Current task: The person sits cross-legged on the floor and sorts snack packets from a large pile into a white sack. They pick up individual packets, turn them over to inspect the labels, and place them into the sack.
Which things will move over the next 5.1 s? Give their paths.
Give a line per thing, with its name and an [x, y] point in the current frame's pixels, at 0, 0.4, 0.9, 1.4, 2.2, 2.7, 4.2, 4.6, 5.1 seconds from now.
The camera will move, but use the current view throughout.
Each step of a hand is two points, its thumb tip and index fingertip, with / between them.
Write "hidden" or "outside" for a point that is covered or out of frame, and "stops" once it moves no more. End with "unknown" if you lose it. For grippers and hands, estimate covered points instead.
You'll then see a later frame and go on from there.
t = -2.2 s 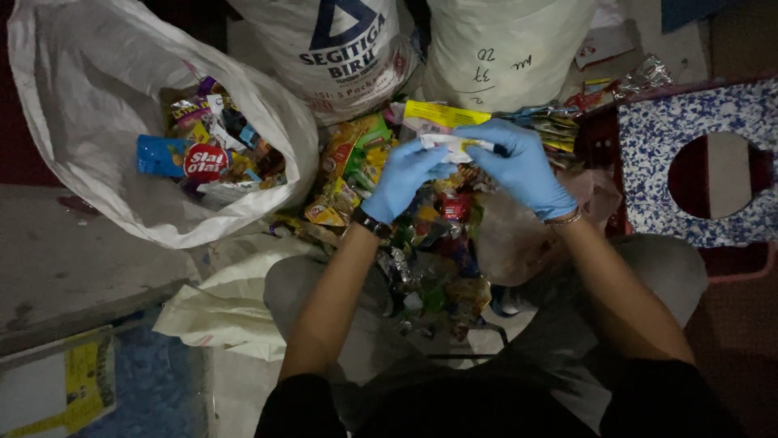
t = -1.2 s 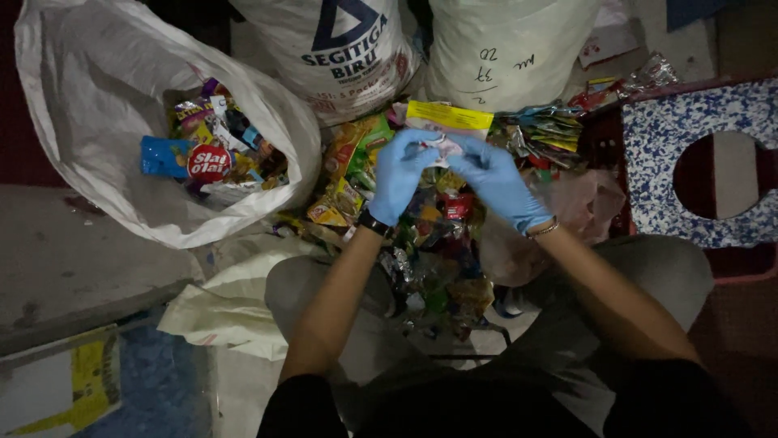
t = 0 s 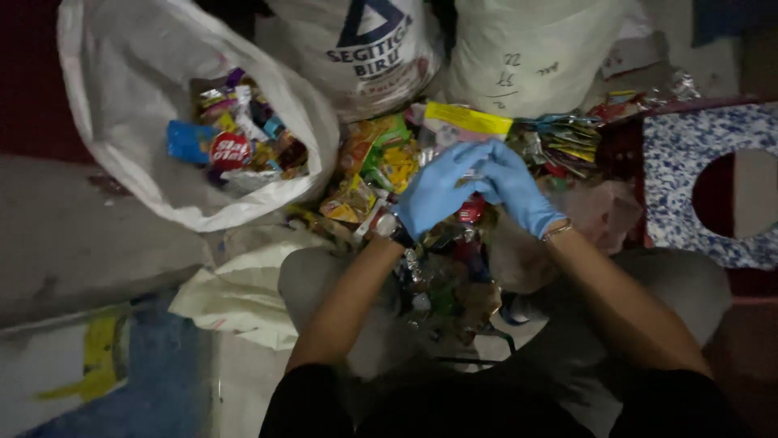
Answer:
small white wrapper with red marks: [469, 179] [392, 164] [285, 144] stops
white packet with red lettering: hidden [507, 183] [507, 183] [516, 144] [462, 146] [468, 141] [472, 158] [464, 151] [472, 155]
left hand: [488, 176]/[490, 147] [300, 121]/[310, 103] [400, 141]/[409, 122] [432, 157]/[437, 143] [443, 144]/[433, 155] [450, 151]/[442, 143] [443, 136]/[455, 130] [454, 158]/[451, 132] [460, 162]/[464, 142]
right hand: [475, 161]/[476, 157] [499, 136]/[488, 128] [536, 138]/[538, 138] [505, 161]/[507, 157] [480, 152]/[489, 152] [488, 144]/[496, 147] [500, 141]/[490, 143] [495, 151]/[490, 123] [499, 150]/[487, 152]

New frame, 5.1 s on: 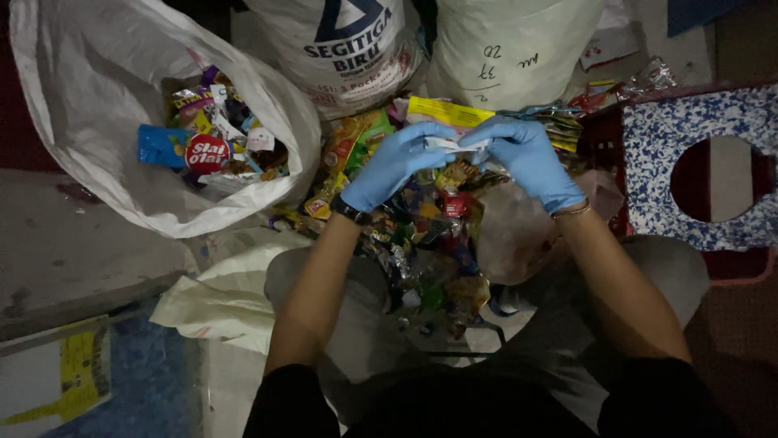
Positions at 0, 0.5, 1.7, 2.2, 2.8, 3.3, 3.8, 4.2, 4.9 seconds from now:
left hand: [443, 152]/[447, 131] [439, 148]/[440, 124] [251, 125]/[232, 126] [399, 147]/[407, 141] [401, 162]/[399, 172] [401, 149]/[400, 159] [403, 154]/[404, 163] [411, 160]/[401, 160] [397, 147]/[395, 154]
right hand: [483, 139]/[470, 141] [466, 145]/[463, 136] [516, 139]/[517, 129] [489, 183]/[497, 174] [516, 156]/[519, 156] [519, 162]/[521, 161] [505, 173]/[507, 168] [507, 171]/[511, 172] [498, 160]/[497, 159]

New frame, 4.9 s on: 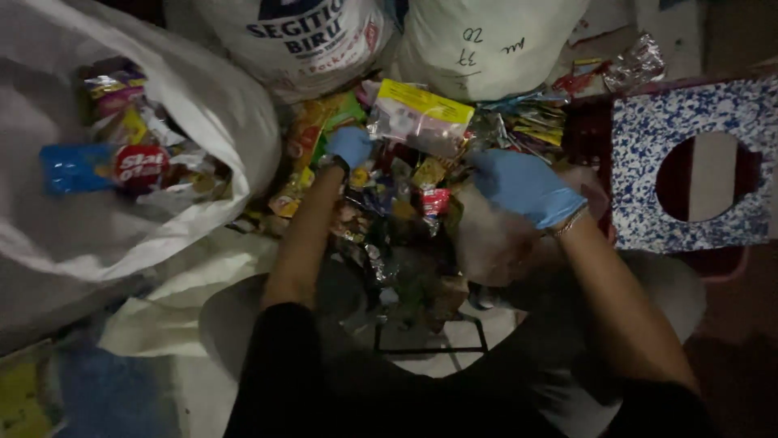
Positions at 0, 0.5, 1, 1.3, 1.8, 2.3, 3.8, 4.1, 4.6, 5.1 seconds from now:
narrow white wrapper with blue print: hidden [428, 165] [417, 151] [423, 136] [427, 123] [433, 143] [429, 163] [429, 157] [409, 159] [84, 102]
left hand: [366, 141]/[364, 149] [420, 200]/[433, 197] [416, 181]/[408, 165] [404, 154]/[399, 142] [409, 158]/[407, 151] [402, 163]/[403, 165] [392, 174]/[391, 193] [387, 173]/[393, 188] [384, 187]/[382, 171] [105, 117]/[40, 124]
right hand: [473, 173]/[471, 170] [439, 162]/[428, 163] [444, 156]/[444, 157] [454, 150]/[453, 151] [433, 161]/[434, 169] [427, 166]/[423, 175] [422, 192]/[410, 207] [423, 188]/[412, 202] [410, 183]/[401, 197] [488, 136]/[471, 142]

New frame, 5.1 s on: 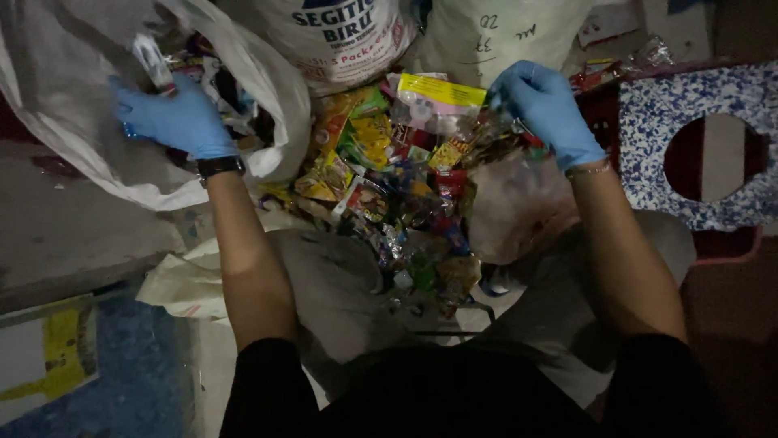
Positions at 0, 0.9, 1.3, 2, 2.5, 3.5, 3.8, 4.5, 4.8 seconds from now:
narrow white wrapper with blue print: [153, 61] [217, 92] [217, 92] [217, 92] [217, 92] [217, 92] [217, 92] hidden hidden
black wrapper with yellow stripe: hidden hidden hidden hidden [453, 123] [447, 107] [446, 98] [214, 5] [215, 44]
left hand: [172, 69]/[120, 69] [396, 135]/[393, 125] [399, 138]/[393, 137] [401, 138]/[395, 135] [436, 122]/[438, 102] [434, 113]/[433, 98] [427, 102]/[427, 82] [215, 48]/[190, 21] [201, 89]/[162, 77]
right hand: [510, 85]/[494, 92] [514, 148]/[511, 149] [504, 175]/[496, 157] [517, 164]/[509, 156] [474, 125]/[471, 124] [461, 116]/[460, 118] [467, 112]/[457, 124] [493, 86]/[474, 88] [525, 66]/[505, 73]

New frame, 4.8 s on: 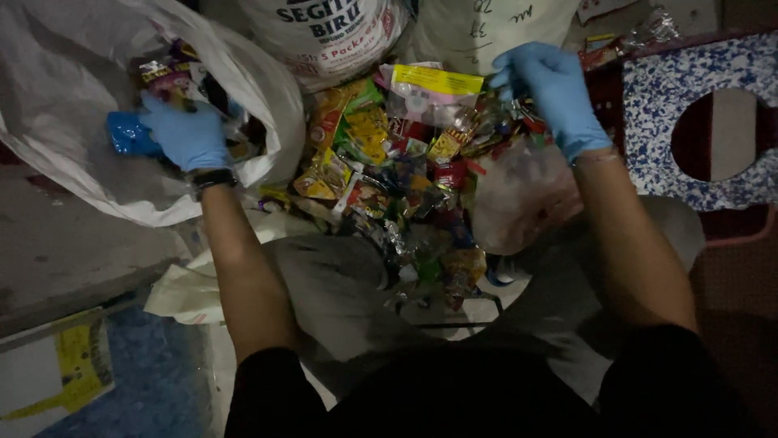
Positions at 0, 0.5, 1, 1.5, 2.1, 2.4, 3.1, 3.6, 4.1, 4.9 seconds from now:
black wrapper with yellow stripe: [189, 50] [195, 117] stops
pink and blue Oatbits packet: hidden hidden [458, 105] [467, 36] [446, 117] [437, 115] [451, 129] [453, 113] [446, 119] [443, 111]
pale green and white sachet: hidden hidden [441, 133] [428, 142] stops
left hand: [186, 98]/[145, 88] [387, 94]/[399, 63] [415, 103]/[425, 83] [447, 107]/[430, 37] [431, 106]/[438, 72] [429, 97]/[431, 73] [432, 107]/[436, 55] [427, 97]/[434, 79] [437, 119]/[435, 83] [421, 101]/[426, 86]
right hand: [517, 57]/[496, 65] [503, 151]/[497, 144] [487, 80]/[491, 70] [497, 79]/[494, 75] [465, 97]/[454, 87] [462, 98]/[446, 72] [464, 99]/[454, 76] [475, 99]/[453, 63] [463, 97]/[449, 89] [457, 108]/[449, 91]

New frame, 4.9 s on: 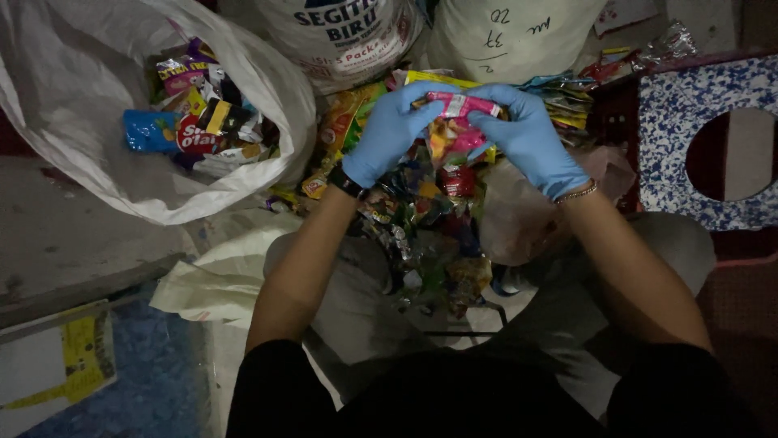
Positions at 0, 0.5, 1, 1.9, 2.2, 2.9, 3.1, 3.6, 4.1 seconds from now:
pink and blue Oatbits packet: [461, 119] [461, 117] [462, 122] [467, 143] [461, 127] [481, 122] [483, 119] [213, 44] hidden
left hand: [439, 109]/[444, 94] [446, 123]/[449, 101] [457, 125]/[461, 105] [435, 143]/[451, 158] [446, 144]/[463, 102] [479, 146]/[480, 95] [473, 140]/[482, 101] [238, 59]/[235, 49] [227, 40]/[205, 11]
right hand: [475, 117]/[467, 100] [487, 127]/[463, 99] [465, 131]/[454, 135] [471, 125]/[452, 130] [471, 133]/[457, 130] [483, 108]/[487, 104] [481, 110]/[486, 104] [500, 123]/[493, 111] [492, 140]/[499, 139]

